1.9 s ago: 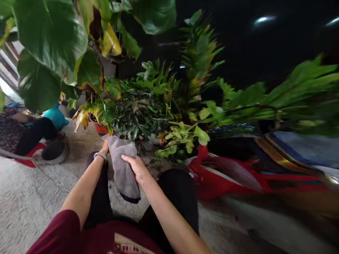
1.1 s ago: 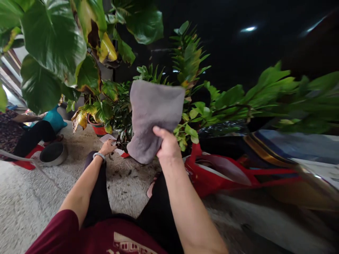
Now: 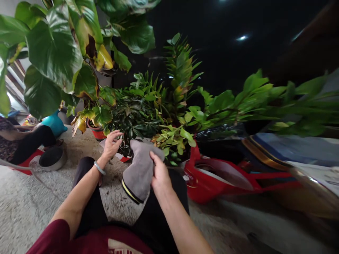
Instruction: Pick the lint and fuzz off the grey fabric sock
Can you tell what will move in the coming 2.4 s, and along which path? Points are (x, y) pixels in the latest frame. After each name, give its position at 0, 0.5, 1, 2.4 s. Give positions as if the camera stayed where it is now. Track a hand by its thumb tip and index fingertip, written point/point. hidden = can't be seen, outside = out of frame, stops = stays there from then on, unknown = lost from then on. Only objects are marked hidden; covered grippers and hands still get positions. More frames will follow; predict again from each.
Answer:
grey fabric cloth: (140, 170) (141, 176) (140, 167) (145, 151)
left hand: (119, 140)/(121, 134) (129, 145)/(135, 143) (124, 144)/(127, 132) (120, 148)/(121, 134)
right hand: (148, 154)/(146, 155) (144, 159)/(144, 159) (142, 152)/(142, 153) (149, 141)/(148, 139)

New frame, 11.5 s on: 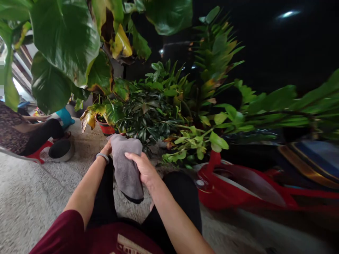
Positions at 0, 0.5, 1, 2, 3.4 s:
grey fabric cloth: (127, 167) (127, 169) (132, 167) (166, 137) (144, 176)
right hand: (125, 153)/(125, 152) (125, 157)/(126, 156) (130, 155)/(130, 155) (165, 137)/(167, 136) (146, 162)/(148, 159)

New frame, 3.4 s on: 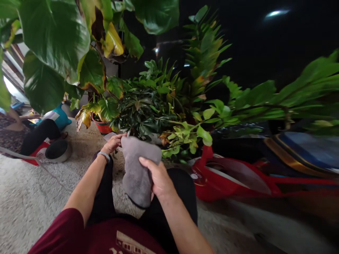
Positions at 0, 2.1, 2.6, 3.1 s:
grey fabric cloth: (138, 171) (118, 144) (111, 127) (127, 163)
right hand: (140, 157)/(142, 155) (117, 140)/(118, 139) (113, 125)/(112, 126) (124, 161)/(126, 158)

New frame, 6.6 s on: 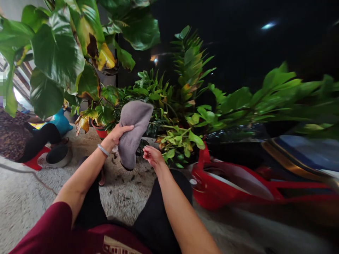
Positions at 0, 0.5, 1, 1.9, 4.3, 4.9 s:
grey fabric cloth: (132, 131) (122, 124) (117, 139) (110, 162) (142, 139) (129, 140)
left hand: (135, 132)/(134, 128) (122, 126)/(122, 121) unknown

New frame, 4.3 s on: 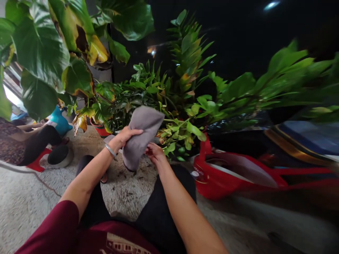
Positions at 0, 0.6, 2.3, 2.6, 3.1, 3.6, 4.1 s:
grey fabric cloth: (140, 135) (128, 137) (105, 126) (112, 164) (114, 146) (112, 126) (133, 125)
left hand: (143, 133)/(142, 130) (130, 135)/(130, 131) (104, 124)/(104, 124) (114, 152)/(114, 151) (116, 140)/(116, 138) (112, 128)/(112, 126) (131, 126)/(132, 120)

